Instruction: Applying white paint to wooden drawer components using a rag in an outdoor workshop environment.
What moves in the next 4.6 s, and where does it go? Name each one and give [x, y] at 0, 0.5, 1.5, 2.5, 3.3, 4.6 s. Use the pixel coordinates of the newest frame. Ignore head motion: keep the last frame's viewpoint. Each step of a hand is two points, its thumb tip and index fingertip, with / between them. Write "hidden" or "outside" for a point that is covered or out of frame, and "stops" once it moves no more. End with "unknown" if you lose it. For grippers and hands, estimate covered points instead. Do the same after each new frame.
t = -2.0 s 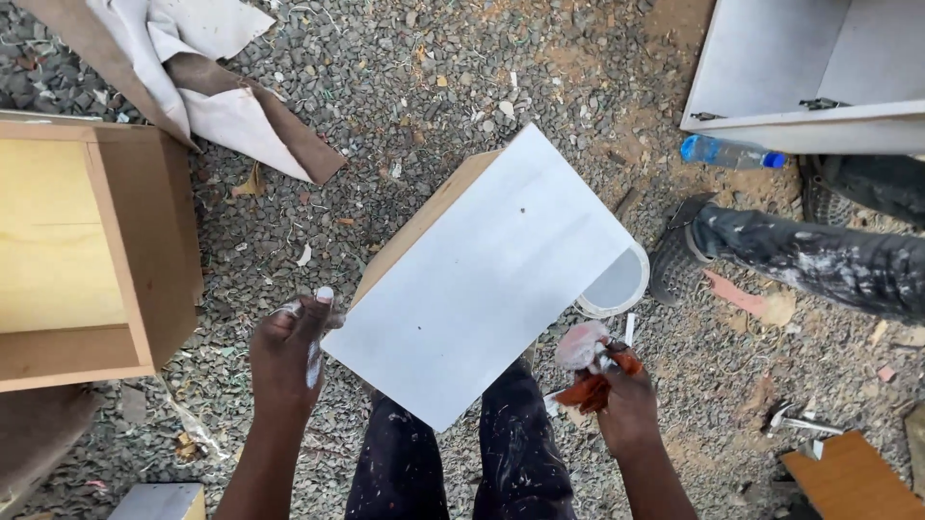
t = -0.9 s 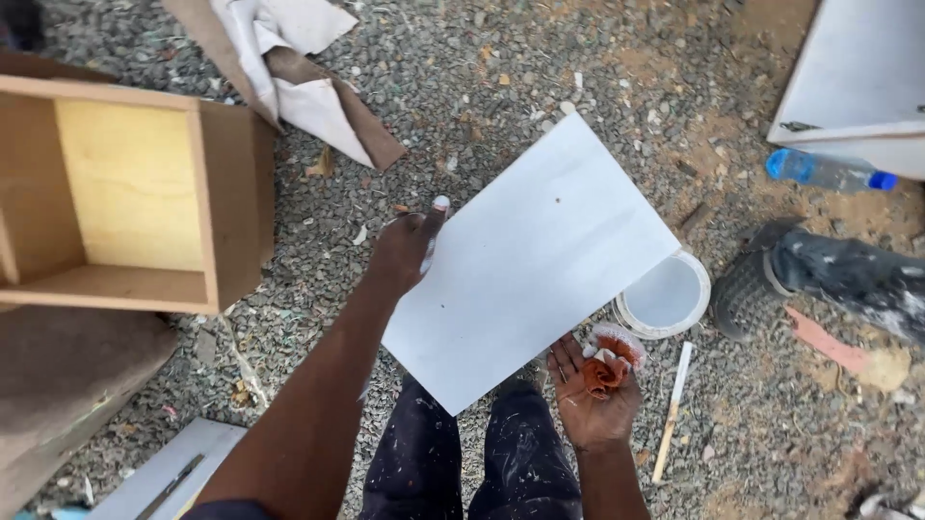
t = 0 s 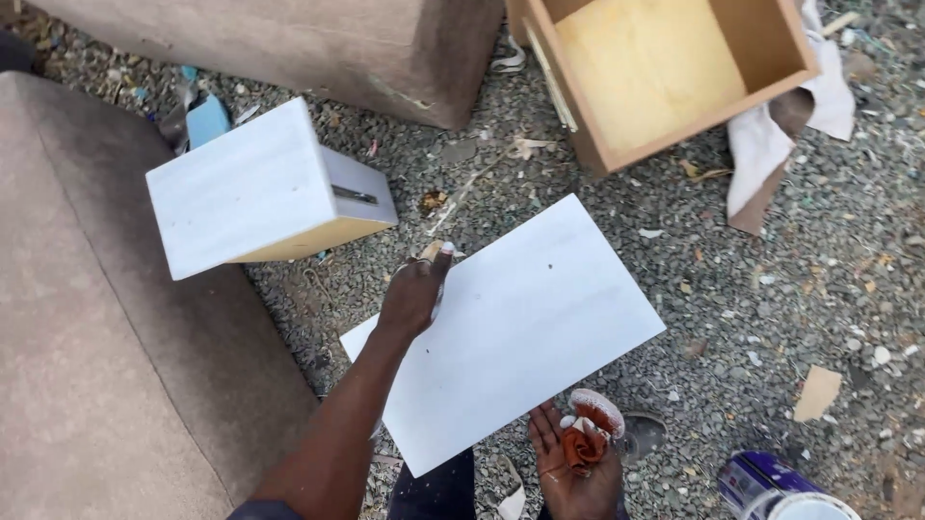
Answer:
white-painted wooden drawer: [503, 332] [372, 327] [424, 295] stops
brown wooden drawer with plywood bottom: [658, 69] [658, 69] [658, 69] [658, 69] [680, 130] [709, 418]
paint-soaked orange rag: [590, 428] [430, 381] [479, 373] [804, 415] [732, 241] outside
left hand: [443, 255]/[433, 293] [301, 269]/[306, 315] [270, 282]/[328, 265] [738, 283]/[737, 298] [605, 50]/[571, 49] [811, 475]/[810, 458]
right hand: [589, 433]/[573, 408] [435, 378]/[421, 365] [483, 379]/[465, 365] [778, 407]/[767, 410] [722, 235]/[705, 242] outside

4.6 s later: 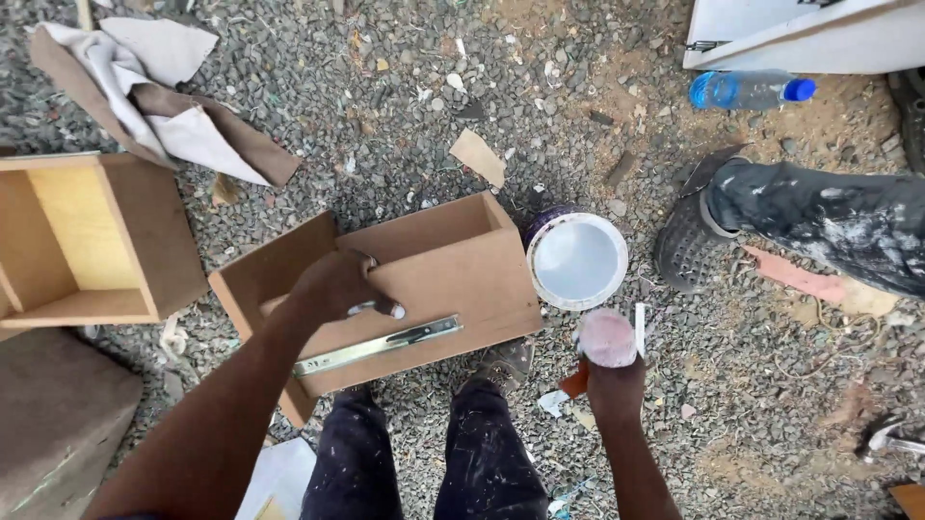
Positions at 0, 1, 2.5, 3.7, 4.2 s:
brown wooden drawer with plywood bottom: [383, 300] [395, 252] [402, 245] [388, 251] [383, 255]
paint-soaked orange rag: [603, 347] [575, 297] [574, 278] [370, 276] hidden
left hand: [365, 309]/[368, 290] [455, 356]/[462, 356] [484, 341]/[489, 344] [376, 331]/[366, 315] [347, 316]/[348, 324]
right hand: [577, 357]/[590, 350] [581, 300]/[589, 298] [576, 264]/[572, 273] [378, 286]/[371, 269] [377, 199]/[373, 182]

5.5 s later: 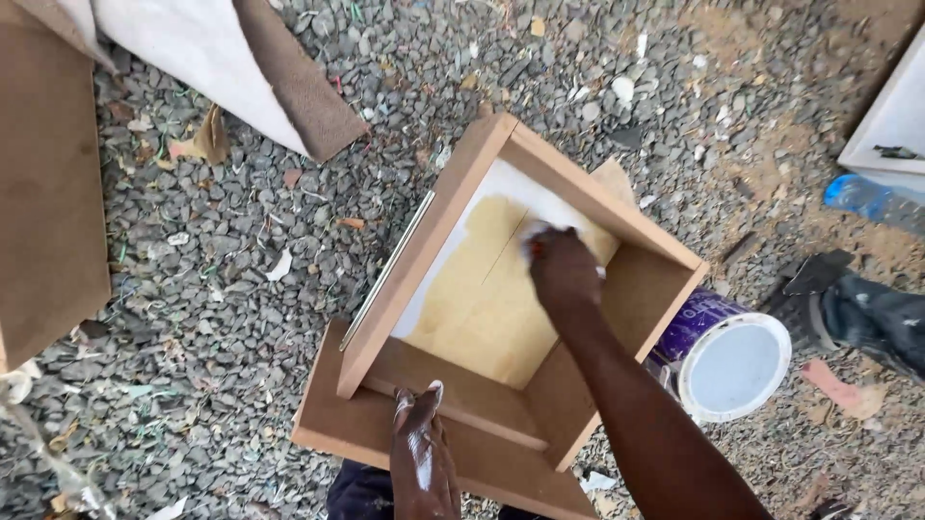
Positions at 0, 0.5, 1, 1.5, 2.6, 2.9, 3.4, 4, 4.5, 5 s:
brown wooden drawer with plywood bottom: [503, 311] [521, 281] [520, 276] [512, 264] [513, 280] [511, 272] [561, 295] [545, 277] [524, 278] [519, 271]
paint-soaked orange rag: [539, 243] [472, 273] [401, 305] [447, 315] [429, 309] [599, 351] [710, 341] [699, 340] [688, 355] [592, 268]
left hand: [433, 396]/[434, 382] [415, 372]/[415, 360] [407, 372]/[410, 351] [408, 361]/[407, 349] [405, 365]/[405, 354] [550, 397]/[529, 357] [653, 456]/[636, 421] [625, 439]/[618, 412] [597, 426]/[594, 405] [529, 380]/[526, 369]
right hand: [540, 254]/[537, 249] [386, 314]/[391, 289] [402, 324]/[392, 309] [451, 332]/[458, 331] [432, 330]/[435, 327] [587, 358]/[616, 343] [707, 348]/[718, 332] [720, 331]/[716, 330] [708, 349]/[695, 345] [608, 284]/[597, 251]

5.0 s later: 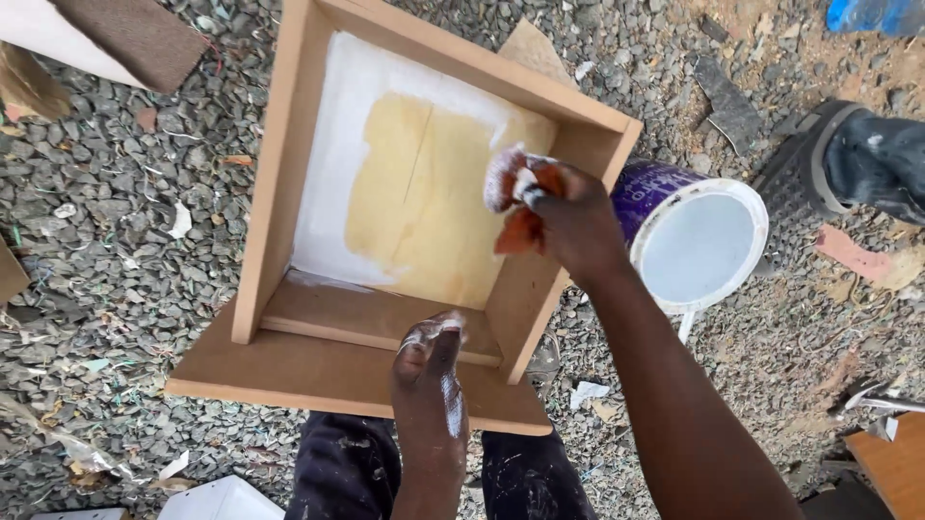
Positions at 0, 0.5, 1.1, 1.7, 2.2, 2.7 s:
brown wooden drawer with plywood bottom: [419, 217] [433, 215] [444, 205] [439, 203] [432, 202] [420, 209]
paint-soaked orange rag: [520, 191] [396, 88] [406, 85] [518, 188] [521, 158] [485, 240]
left hand: [453, 333]/[458, 321] [343, 343]/[374, 327] [384, 320]/[406, 311] [389, 353]/[388, 318] [379, 369]/[376, 327] [365, 351]/[371, 324]
right hand: [539, 204]/[525, 169] [383, 111]/[402, 91] [408, 103]/[400, 83] [512, 204]/[539, 178] [536, 137]/[534, 132] [506, 229]/[522, 221]

